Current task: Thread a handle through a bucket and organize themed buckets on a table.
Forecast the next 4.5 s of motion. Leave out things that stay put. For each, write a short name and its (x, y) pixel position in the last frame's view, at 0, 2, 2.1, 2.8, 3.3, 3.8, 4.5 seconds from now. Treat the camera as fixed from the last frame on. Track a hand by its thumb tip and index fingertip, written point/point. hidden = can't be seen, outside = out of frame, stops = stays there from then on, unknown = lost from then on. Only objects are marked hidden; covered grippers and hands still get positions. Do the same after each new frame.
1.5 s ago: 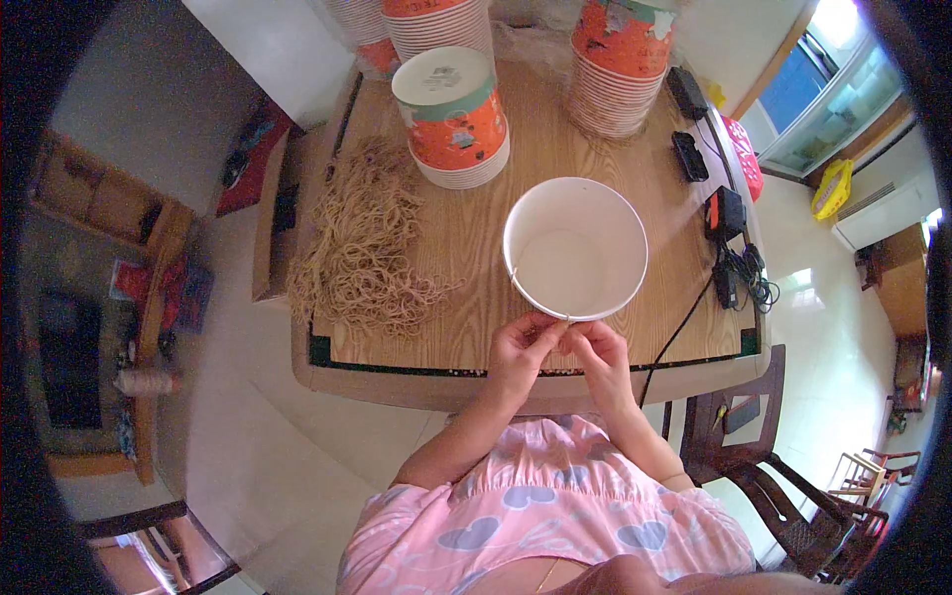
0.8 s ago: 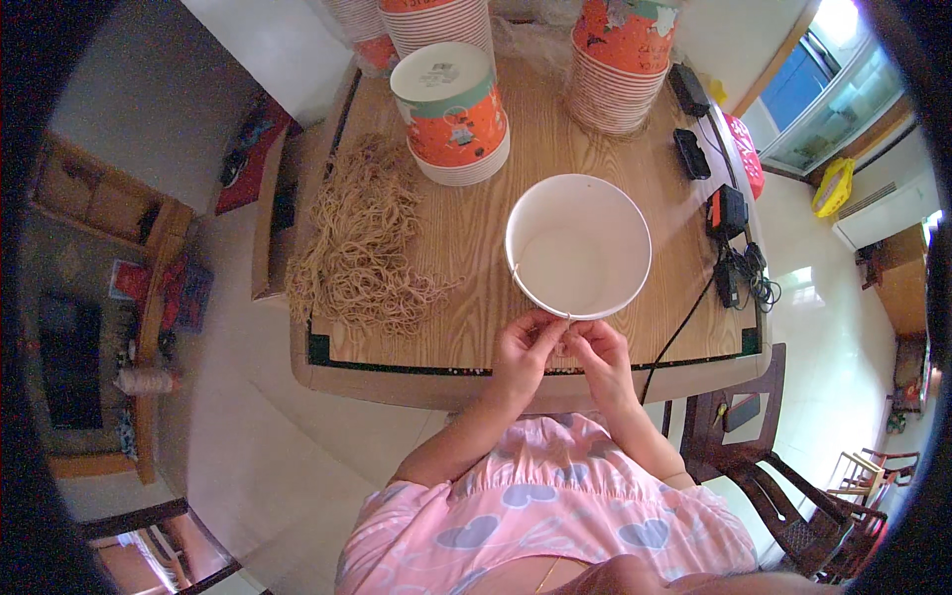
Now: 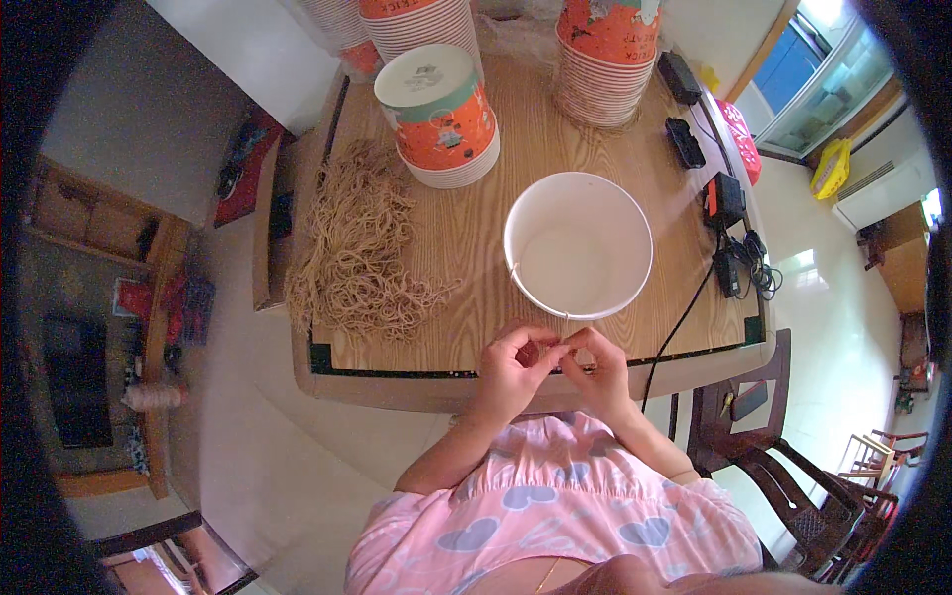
orange paper bucket with white interior: (579, 247) (557, 251) (554, 251) (553, 251) (553, 251) (563, 239) (550, 238)
left hand: (558, 349)/(551, 338) (555, 342)/(556, 336) (555, 343)/(557, 335) (562, 345)/(562, 335) (546, 336)/(547, 330) (536, 317)/(533, 309) (548, 316)/(559, 296)
right hand: (559, 358)/(563, 349) (582, 330)/(576, 327) (582, 331)/(577, 329) (562, 353)/(566, 353) (575, 350)/(580, 349) (589, 356)/(594, 353) (571, 321)/(570, 317)

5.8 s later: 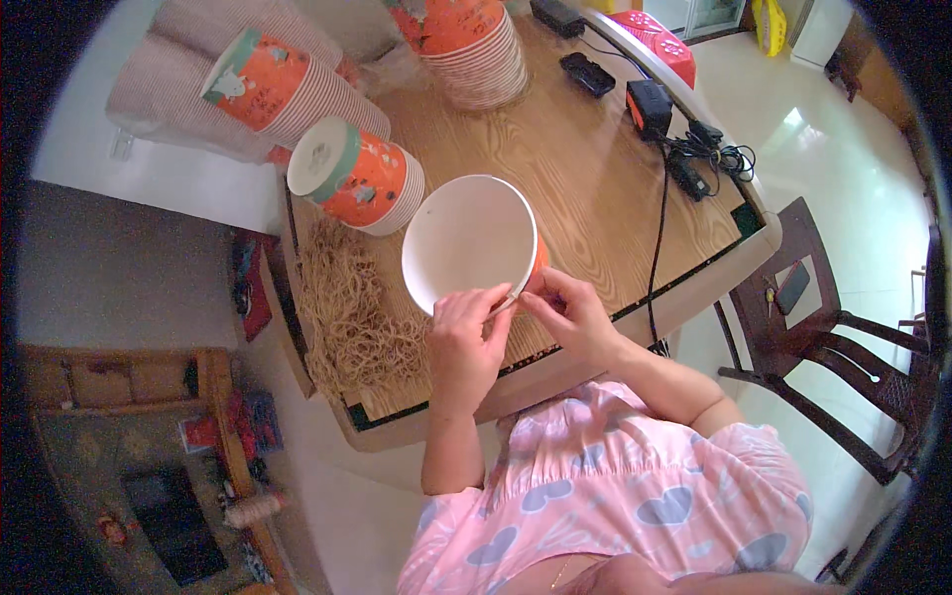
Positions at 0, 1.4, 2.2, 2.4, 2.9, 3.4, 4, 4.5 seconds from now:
orange paper bucket with white interior: (473, 245) (461, 236) (480, 306) (475, 286) (511, 293) (521, 268) (522, 257) (523, 257)
strand of jute twine: (506, 305) (518, 301) (568, 267) (552, 257) (530, 276) (526, 275) (527, 261) (528, 259)
left hand: (506, 307)/(504, 292) (498, 299)/(499, 285) (412, 277)/(416, 278) (413, 253)/(420, 241) (531, 379)/(538, 356) (531, 344)/(525, 314) (524, 336)/(520, 326) (526, 337)/(522, 334)
right hand: (525, 298)/(529, 301) (542, 310)/(541, 313) (750, 207)/(741, 239) (758, 230)/(744, 267) (589, 316)/(583, 297) (566, 343)/(552, 337) (549, 335)/(545, 325) (545, 339)/(546, 331)

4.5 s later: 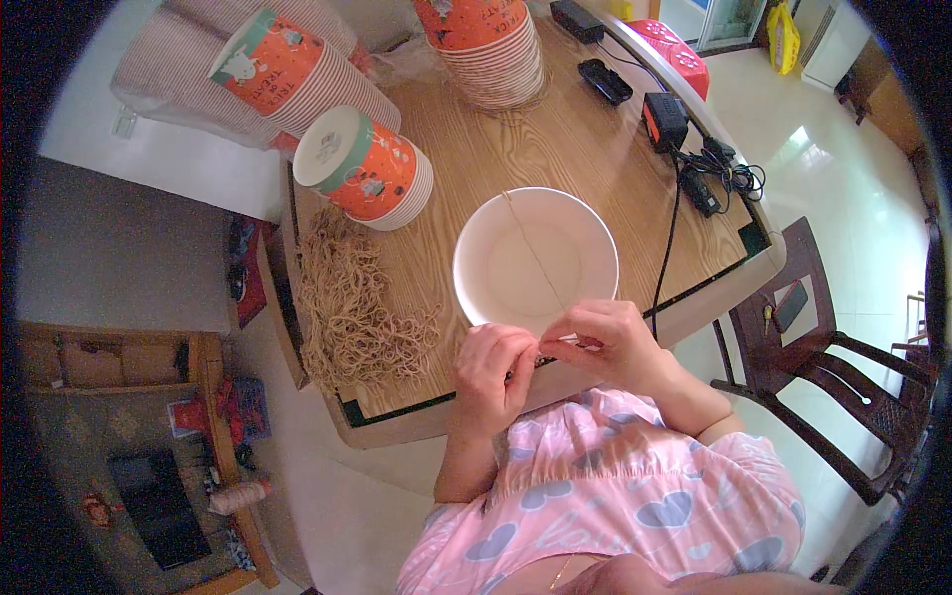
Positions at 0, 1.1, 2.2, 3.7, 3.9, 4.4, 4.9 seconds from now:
orange paper bucket with white interior: (535, 265) (545, 288) (541, 289) stops
strand of jute twine: (540, 266) (561, 279) (556, 278) (546, 277) stops
left hand: (533, 345)/(530, 342) (550, 384)/(551, 374) (554, 382)/(554, 373) (548, 366)/(540, 364) (548, 367)/(545, 359) (546, 366)/(543, 356) (547, 369)/(540, 365)
right hand: (552, 348)/(554, 340) (582, 358)/(581, 349) (579, 363)/(578, 350) (569, 367)/(565, 354) (563, 362)/(563, 350) (564, 360)/(567, 350) (562, 369)/(566, 353)

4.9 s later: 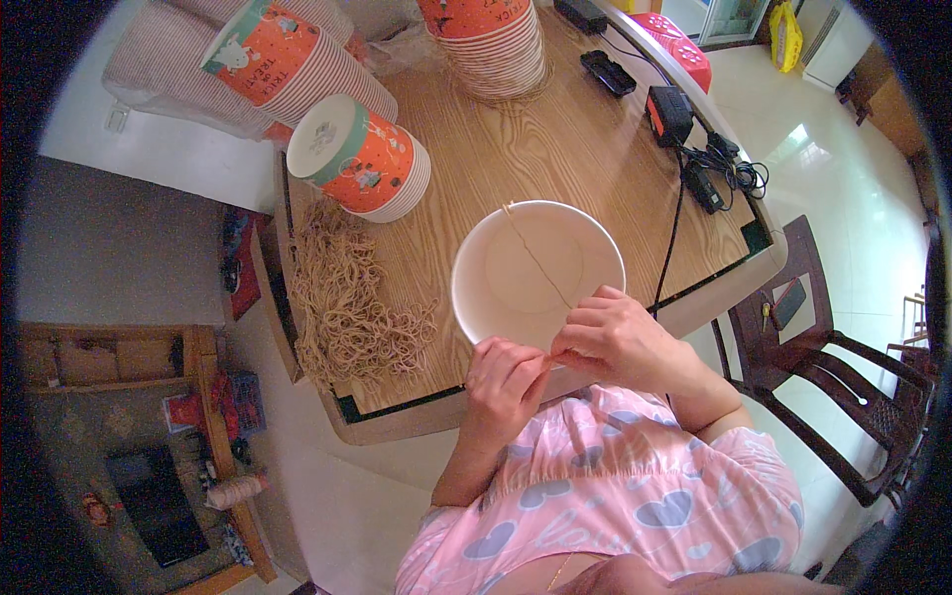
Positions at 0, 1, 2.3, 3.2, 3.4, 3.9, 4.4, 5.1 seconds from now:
orange paper bucket with white interior: (538, 280) (536, 287) (546, 281) (540, 266) (534, 246) (533, 247) (538, 240) (540, 239)
strand of jute twine: (546, 275) (545, 275) (548, 273) (544, 269) (546, 249) (538, 251) (547, 261) (546, 255)
left hand: (548, 367)/(541, 363) (555, 378)/(549, 374) (547, 381)/(549, 370) (544, 365)/(539, 358) (515, 348)/(505, 347) (532, 331)/(535, 320) (545, 348)/(550, 345) (525, 311)/(538, 293)
right hand: (564, 367)/(568, 351) (564, 360)/(575, 350) (576, 360)/(569, 349) (578, 367)/(575, 354) (568, 338)/(563, 323) (562, 336)/(556, 317) (583, 346)/(571, 327) (560, 357)/(558, 353)

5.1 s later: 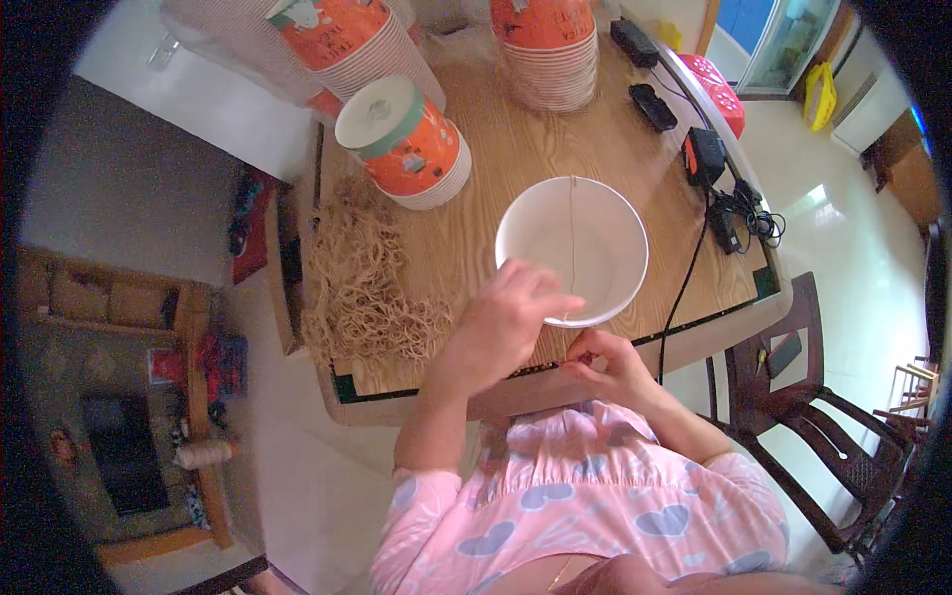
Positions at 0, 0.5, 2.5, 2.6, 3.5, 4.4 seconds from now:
orange paper bucket with white interior: (573, 251) (570, 255) (529, 238) stops
strand of jute twine: (573, 268) (573, 256) (524, 271) (524, 270) (520, 270) (502, 265)
left hand: (550, 316)/(565, 300) (555, 312)/(566, 312) (538, 319)/(539, 309) (539, 320)/(540, 309) (536, 338)/(541, 331) (541, 326)/(542, 314)
right hand: (571, 367)/(569, 362) (566, 365)/(565, 360) (554, 331)/(557, 328) (551, 335)/(555, 331) (555, 330)/(557, 327) (559, 323)/(565, 314)

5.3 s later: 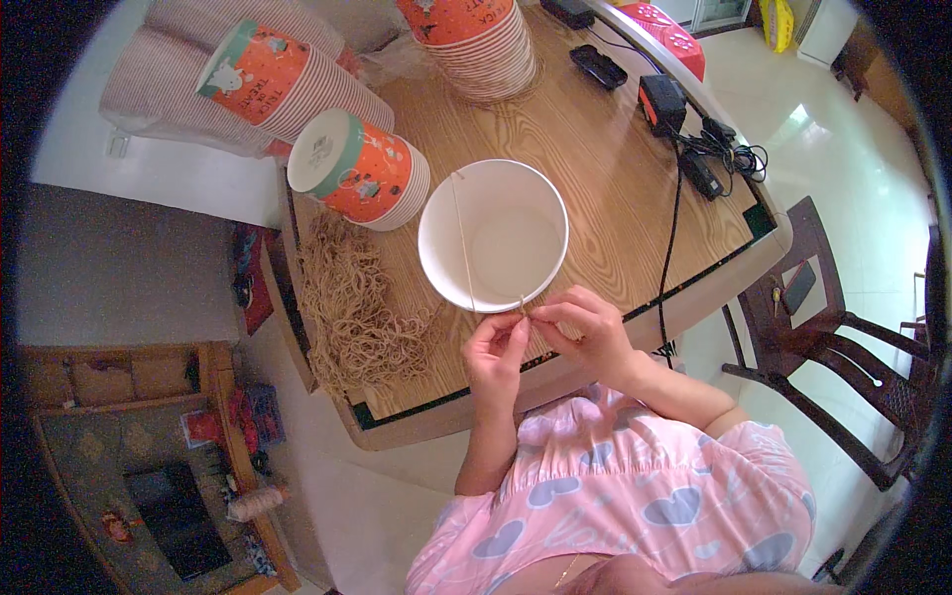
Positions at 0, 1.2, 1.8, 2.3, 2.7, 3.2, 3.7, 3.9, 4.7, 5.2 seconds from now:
strand of jute twine: (469, 268) (468, 266) (460, 267) (459, 267) (457, 268) (453, 267) (455, 271) (455, 268) (449, 271) (444, 269)
right hand: (544, 327)/(541, 312) (540, 319)/(543, 313) (537, 316)/(530, 313) (537, 319)/(528, 313) (538, 317)/(536, 316) (540, 313)/(538, 314) (536, 317)/(529, 314) (535, 317)/(529, 313) (539, 311)/(533, 309) (540, 307)/(534, 305)

